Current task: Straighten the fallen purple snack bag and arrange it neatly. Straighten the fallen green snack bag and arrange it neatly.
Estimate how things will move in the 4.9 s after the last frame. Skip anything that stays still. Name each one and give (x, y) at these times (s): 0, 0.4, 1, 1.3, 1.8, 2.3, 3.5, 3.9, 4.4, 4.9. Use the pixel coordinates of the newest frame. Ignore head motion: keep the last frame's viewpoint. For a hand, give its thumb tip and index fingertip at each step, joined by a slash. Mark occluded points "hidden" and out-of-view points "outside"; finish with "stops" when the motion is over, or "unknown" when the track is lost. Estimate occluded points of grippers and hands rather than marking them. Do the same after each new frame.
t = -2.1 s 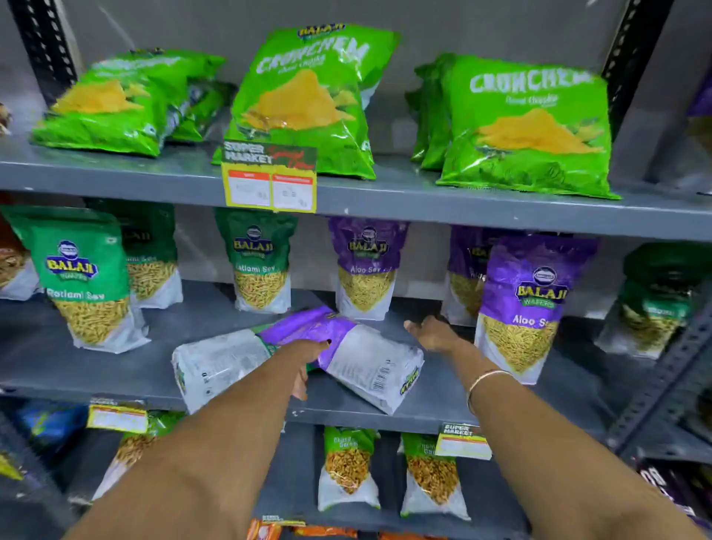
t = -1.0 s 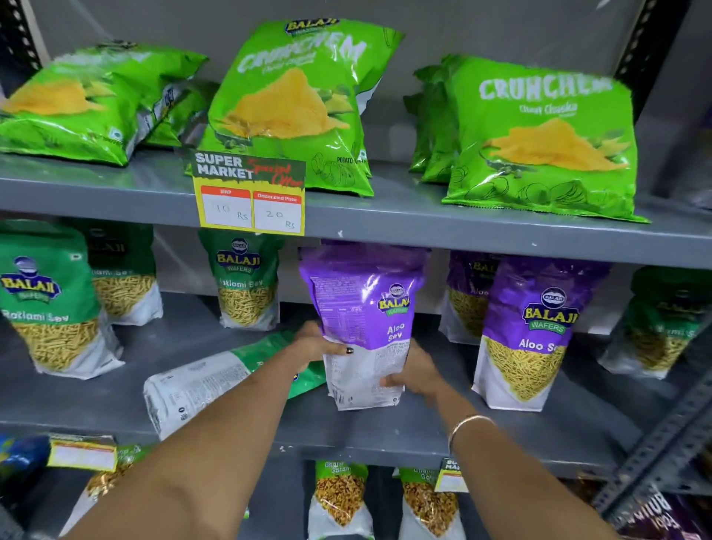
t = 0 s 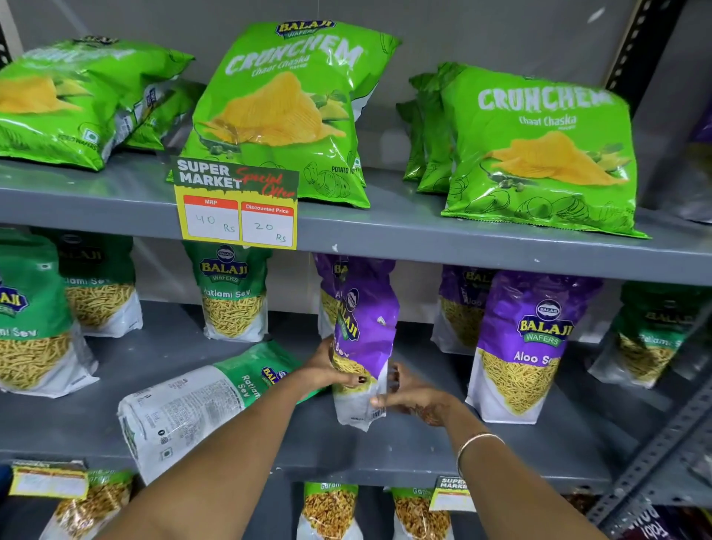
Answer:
green Ratlami Sev snack bag: (209, 405) (209, 405) (209, 405) (209, 405) (135, 410) (148, 337) (165, 323) (187, 324) (196, 321) (202, 320)
left hand: (359, 386)/(339, 340) (343, 384)/(329, 351) (342, 376)/(322, 353) (269, 361)/(256, 347) (184, 393)/(185, 397) (170, 371)/(181, 343) (184, 374)/(187, 327) (175, 363)/(177, 338) (184, 363)/(176, 343) (68, 396)/(54, 412)
right hand: (369, 407)/(378, 372) (383, 392)/(386, 364) (374, 380)/(372, 352) (382, 394)/(390, 396) (223, 409)/(218, 415) (209, 354)/(227, 349) (171, 395)/(198, 354) (209, 375)/(237, 342) (204, 371)/(228, 334) unknown

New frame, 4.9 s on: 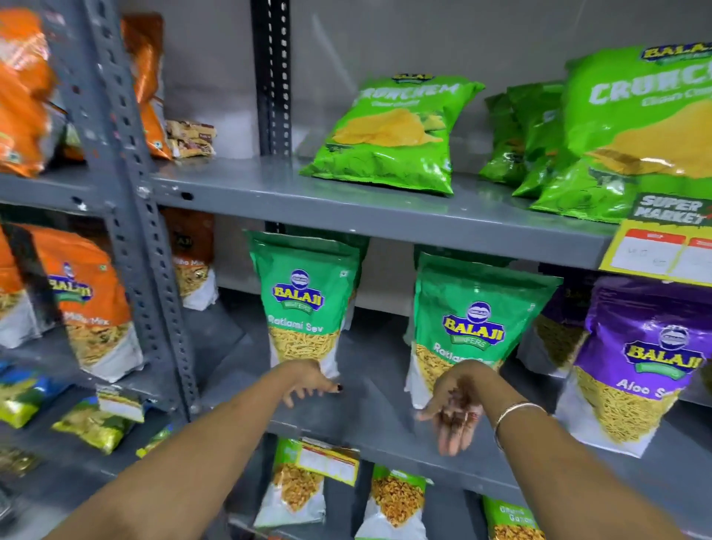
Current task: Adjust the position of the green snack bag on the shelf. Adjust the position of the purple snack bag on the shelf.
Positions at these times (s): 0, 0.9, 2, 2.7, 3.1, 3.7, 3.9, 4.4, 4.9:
purple Aloo Sev snack bag: (645, 367) (645, 367) (645, 367) (645, 367) (645, 367) (645, 367) (645, 367) (654, 389) (681, 417)
green Ratlami Sev snack bag: (467, 332) (467, 332) (467, 332) (460, 360) (456, 367) (435, 371) stops
green Ratlami Sev snack bag: (303, 305) (289, 328) (271, 336) stops
left hand: (341, 388)/(323, 399) (265, 381)/(264, 354) (405, 400)/(388, 376) (426, 421)/(412, 389) (427, 430)/(413, 395) (554, 471)/(540, 474) (595, 431)/(554, 397) (617, 456)/(588, 417) (637, 485)/(584, 435)

